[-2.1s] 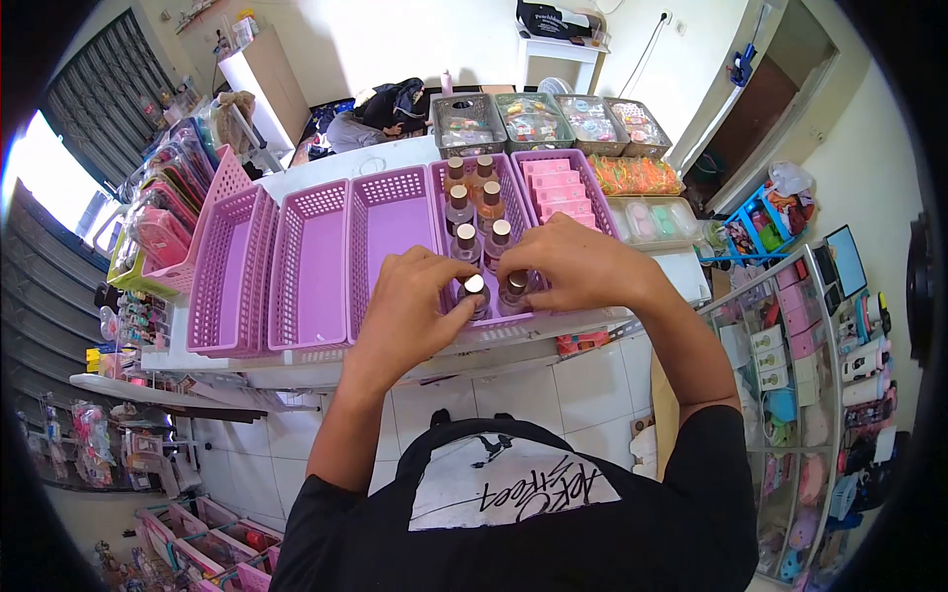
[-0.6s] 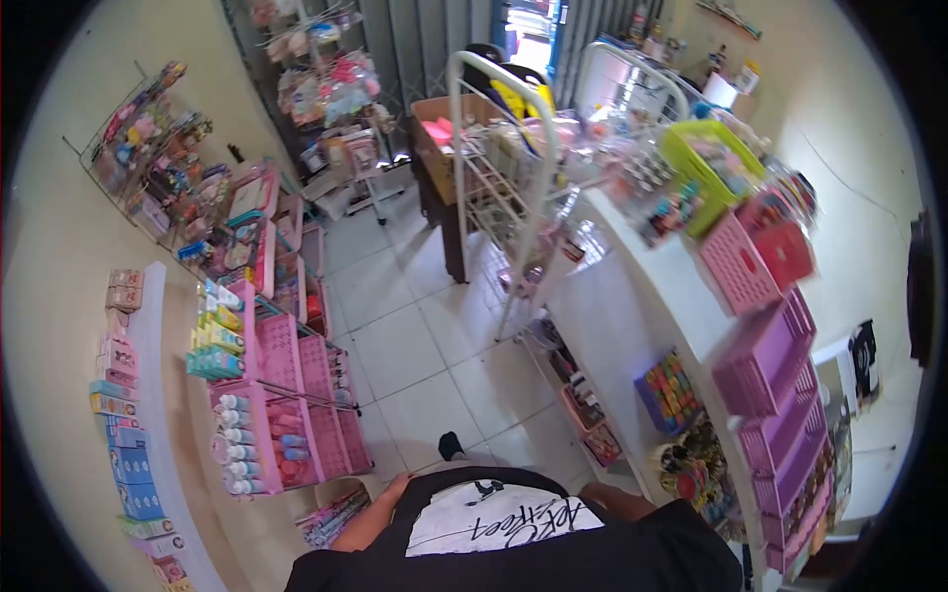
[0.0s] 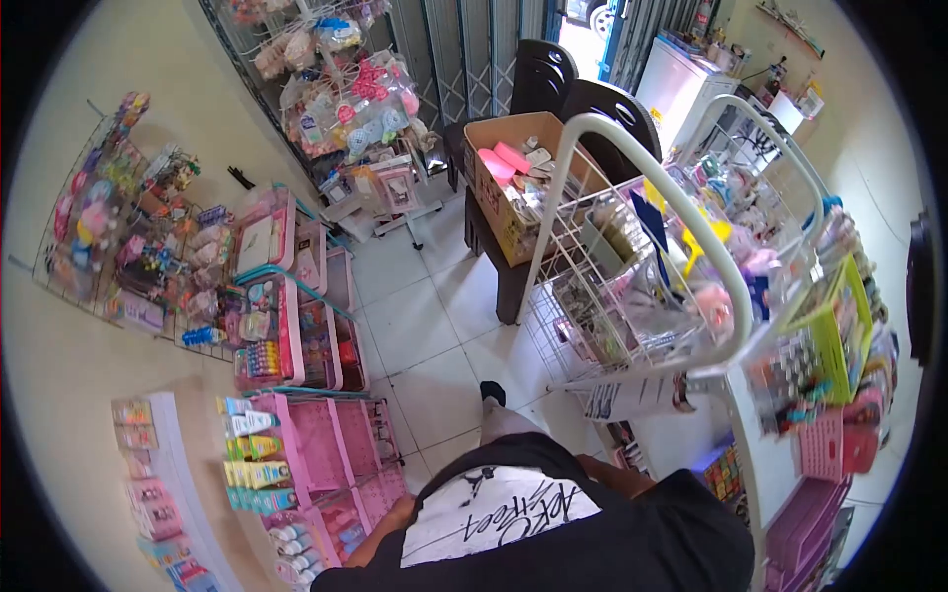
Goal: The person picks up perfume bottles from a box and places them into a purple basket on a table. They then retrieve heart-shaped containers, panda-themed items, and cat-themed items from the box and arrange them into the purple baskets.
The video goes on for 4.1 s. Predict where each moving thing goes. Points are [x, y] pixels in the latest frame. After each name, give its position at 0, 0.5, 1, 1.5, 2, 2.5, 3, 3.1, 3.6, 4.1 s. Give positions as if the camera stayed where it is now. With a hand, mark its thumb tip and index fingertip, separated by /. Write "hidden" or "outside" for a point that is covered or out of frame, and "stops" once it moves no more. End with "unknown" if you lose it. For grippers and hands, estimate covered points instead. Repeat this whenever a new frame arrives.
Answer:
pink heart-shaped container: [495, 166] [495, 166] [490, 167] [509, 125] [428, 134] [423, 140] [439, 202] [453, 234] [547, 435] [608, 473]
pink heart-shaped container: [512, 155] [512, 155] [512, 155] [512, 155] [512, 154] [514, 122] [479, 220] [483, 263] [571, 503] [669, 517]
left hand: [418, 501]/[419, 508] [385, 348]/[386, 355] [358, 246]/[358, 251] [454, 129]/[458, 123] [418, 126]/[424, 128] [410, 131]/[420, 133] [432, 194]/[450, 198] [452, 225]/[469, 233] [551, 427]/[557, 431] [616, 467]/[618, 461]
right hand: [560, 468]/[562, 470] [457, 278]/[459, 281] [492, 184]/[500, 164] [533, 127]/[537, 125] [508, 169]/[521, 153] [510, 130]/[520, 130] [470, 240]/[501, 232] [476, 286]/[508, 281] [552, 519]/[566, 512] [661, 536]/[658, 532]

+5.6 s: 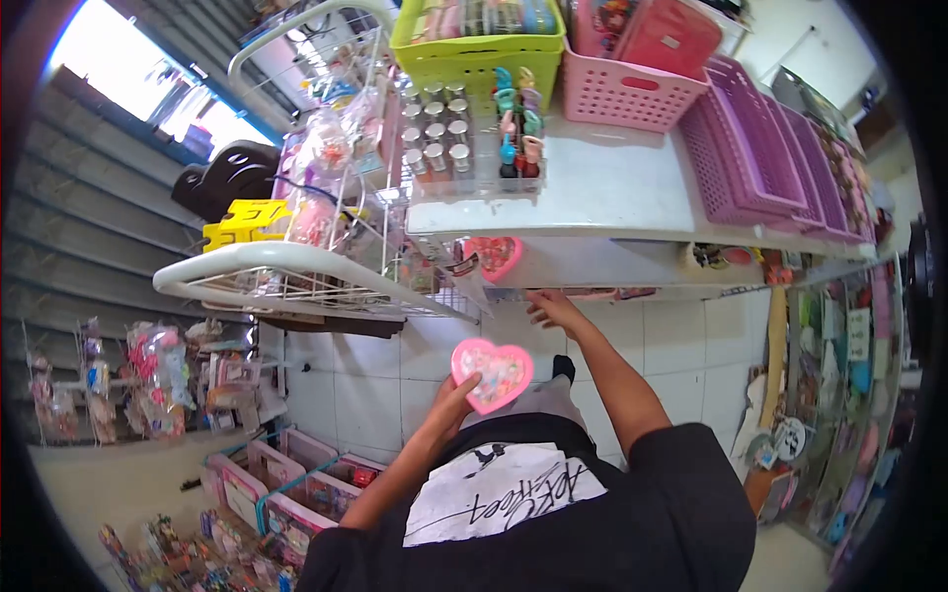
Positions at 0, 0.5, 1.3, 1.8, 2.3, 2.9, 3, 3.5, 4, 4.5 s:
pink heart-shaped container: [492, 373] [549, 267] [508, 246] [505, 250] [498, 257] stops
left hand: [478, 374]/[480, 364] [513, 307]/[526, 305] unknown
right hand: [530, 296]/[532, 297] [573, 263]/[584, 248] [502, 236]/[504, 223] [521, 236]/[523, 222] [612, 385]/[601, 400] [566, 395]/[566, 396] [553, 394]/[553, 394] [373, 426]/[379, 415] [250, 299]/[245, 291] [245, 279]/[247, 275]

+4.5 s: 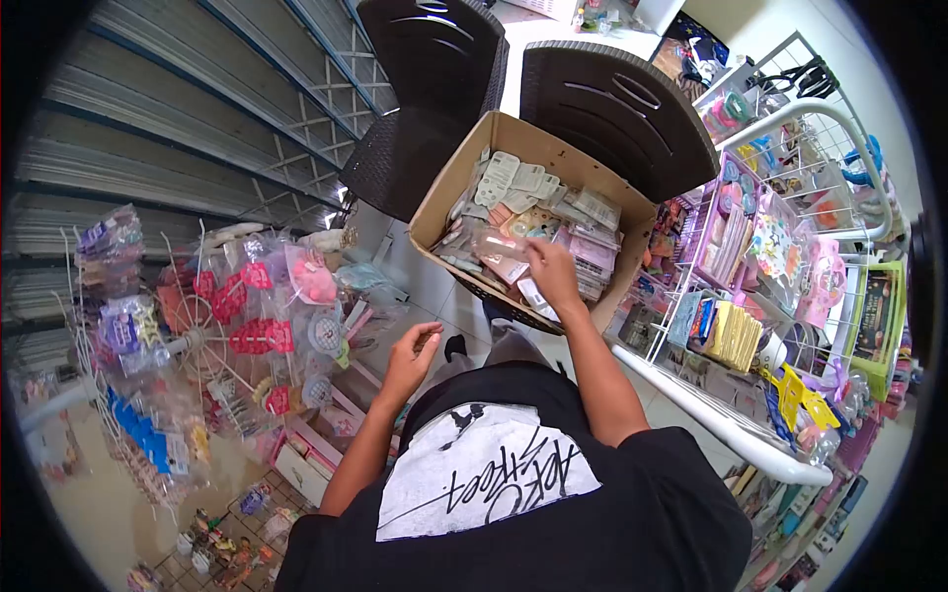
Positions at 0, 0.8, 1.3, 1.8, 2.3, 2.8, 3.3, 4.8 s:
pink cat-themed correction tape pack: [501, 247] [396, 346] [410, 368] [489, 422] [649, 542] [705, 540] [766, 532] [838, 496]
pink cat-themed correction tape pack: hidden hidden [473, 213] [511, 414] [683, 530] [731, 535] [778, 530] [879, 433]
left hand: [437, 338]/[438, 325] [386, 358]/[389, 345] [392, 360]/[386, 331] [488, 395]/[504, 389] [668, 528]/[663, 517] [722, 530]/[716, 523] [774, 528]/[772, 522] [839, 493]/[847, 482]
right hand: [530, 250]/[529, 242] [496, 178]/[508, 175] [506, 218]/[500, 209] [531, 443]/[516, 434] [689, 527]/[701, 511] [731, 538]/[741, 530] [774, 532]/[777, 528] [883, 423]/[885, 418]

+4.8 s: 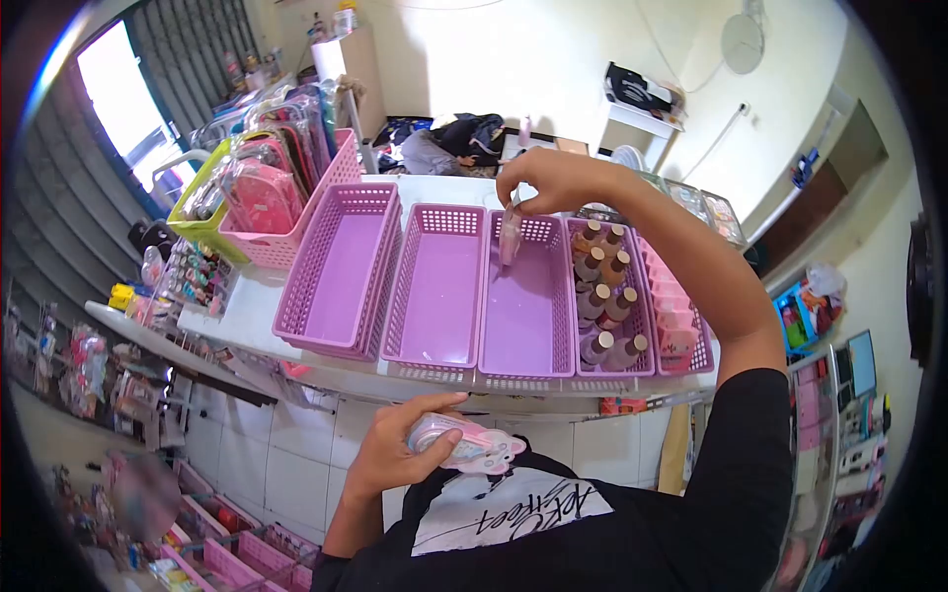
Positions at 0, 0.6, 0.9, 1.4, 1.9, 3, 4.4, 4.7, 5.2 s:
pink cat-themed correction tape pack: [467, 444] [500, 434] [502, 432] [471, 303] [523, 262] [502, 274] [506, 261] [506, 267] [508, 289]
pink cat-themed correction tape pack: [510, 234] [502, 233] [500, 229] [537, 196] [537, 196] [517, 227] [507, 217] [513, 219] [505, 242]
left hand: [452, 434]/[459, 396] [488, 423]/[489, 392] [489, 422]/[492, 388] [395, 341]/[375, 318] [505, 362]/[501, 342] [497, 273]/[487, 249] [496, 266]/[484, 232] [499, 264]/[475, 229] [514, 372]/[485, 317]
right hand: [523, 213]/[511, 205] [507, 210]/[496, 202] [507, 211]/[486, 198] [551, 298]/[520, 280] [541, 217]/[531, 215] [504, 206]/[488, 194] [525, 196]/[494, 174] [550, 203]/[518, 175] [646, 273]/[619, 236]

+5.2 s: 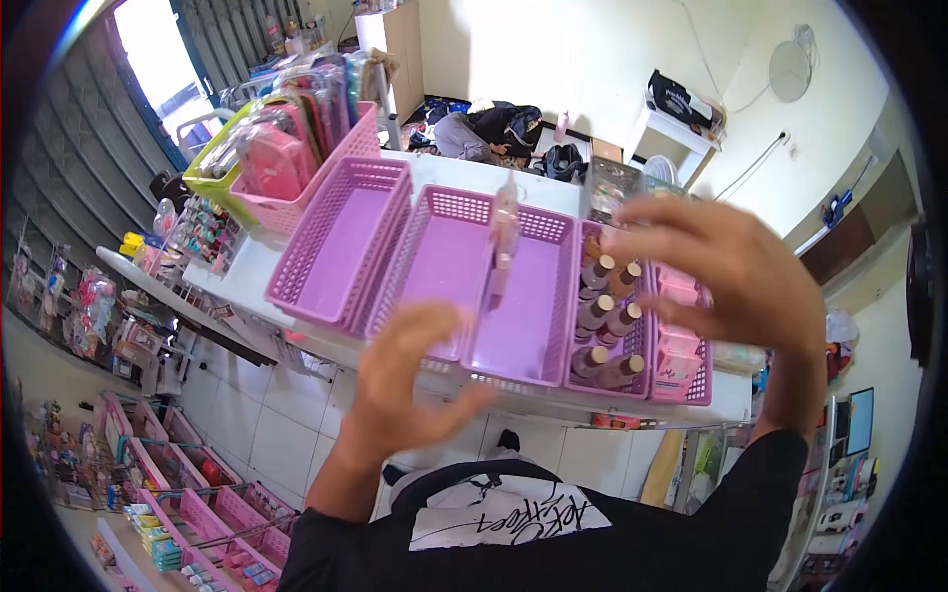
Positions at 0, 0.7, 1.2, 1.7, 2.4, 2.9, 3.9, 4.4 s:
panda-themed correction tape pack: hidden hidden hidden hidden hidden [122, 266] [117, 289] [119, 331]
pink cat-themed correction tape pack: hidden hidden hidden hidden hidden [148, 231] [146, 240] [138, 338]
left hand: [487, 376]/[461, 314] [303, 502]/[312, 506] [232, 478]/[239, 485] [171, 434]/[178, 439] [124, 311]/[128, 311] [126, 266]/[133, 266] [113, 292]/[119, 290] [112, 332]/[123, 330]
right hand: [648, 293]/[620, 248] [408, 458]/[420, 457] [263, 389]/[269, 388] [139, 290]/[143, 285] [195, 255]/[201, 255] [119, 265]/[121, 265] [143, 241]/[147, 238] [133, 339]/[141, 333]

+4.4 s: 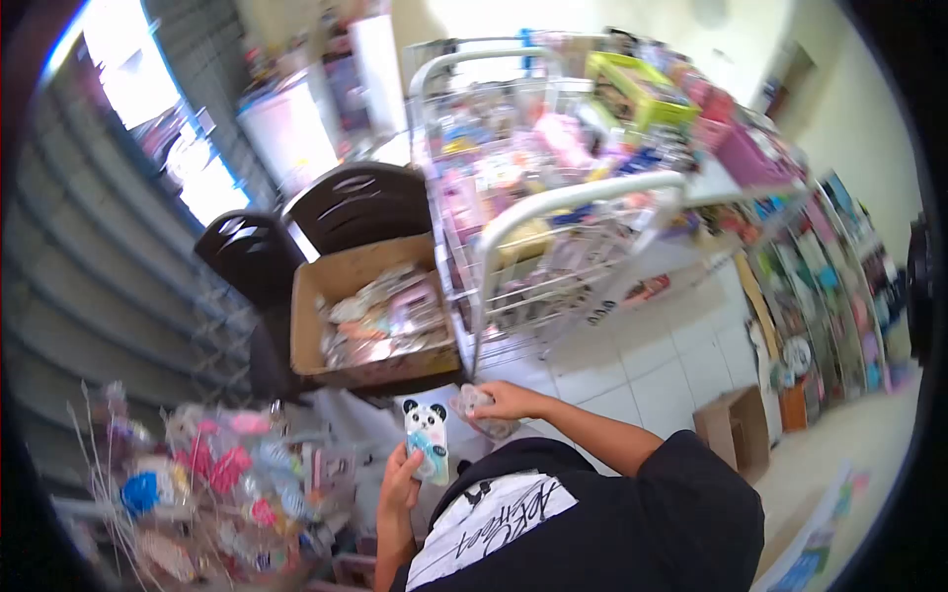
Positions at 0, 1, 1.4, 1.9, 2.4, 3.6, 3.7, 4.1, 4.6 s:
pink cat-themed correction tape pack: [760, 140] [760, 140] [760, 140] [769, 136] [771, 129] [805, 128] stops
panda-themed correction tape pack: [427, 440] [756, 307] [794, 244] [793, 199] [788, 179] [806, 192] [806, 193] [805, 182] [786, 152]
pink cat-themed correction tape pack: [483, 408] [790, 303] [799, 226] [787, 184] [780, 162] [812, 180] [812, 180] [812, 171] [790, 141]
left hand: [418, 452]/[425, 434] [756, 310]/[750, 310] [794, 248]/[792, 242] [796, 204]/[791, 195] [796, 186]/[784, 178] [810, 196]/[804, 194] [810, 197]/[805, 196] [809, 187]/[804, 186] [790, 157]/[784, 155]
right hand: [474, 419]/[466, 405] [795, 298]/[793, 296] [803, 228]/[800, 227] [776, 137]/[772, 133] [759, 122]/[757, 121] [778, 153]/[765, 153] [778, 156]/[765, 153] [775, 147]/[769, 147] [766, 129]/[766, 127]

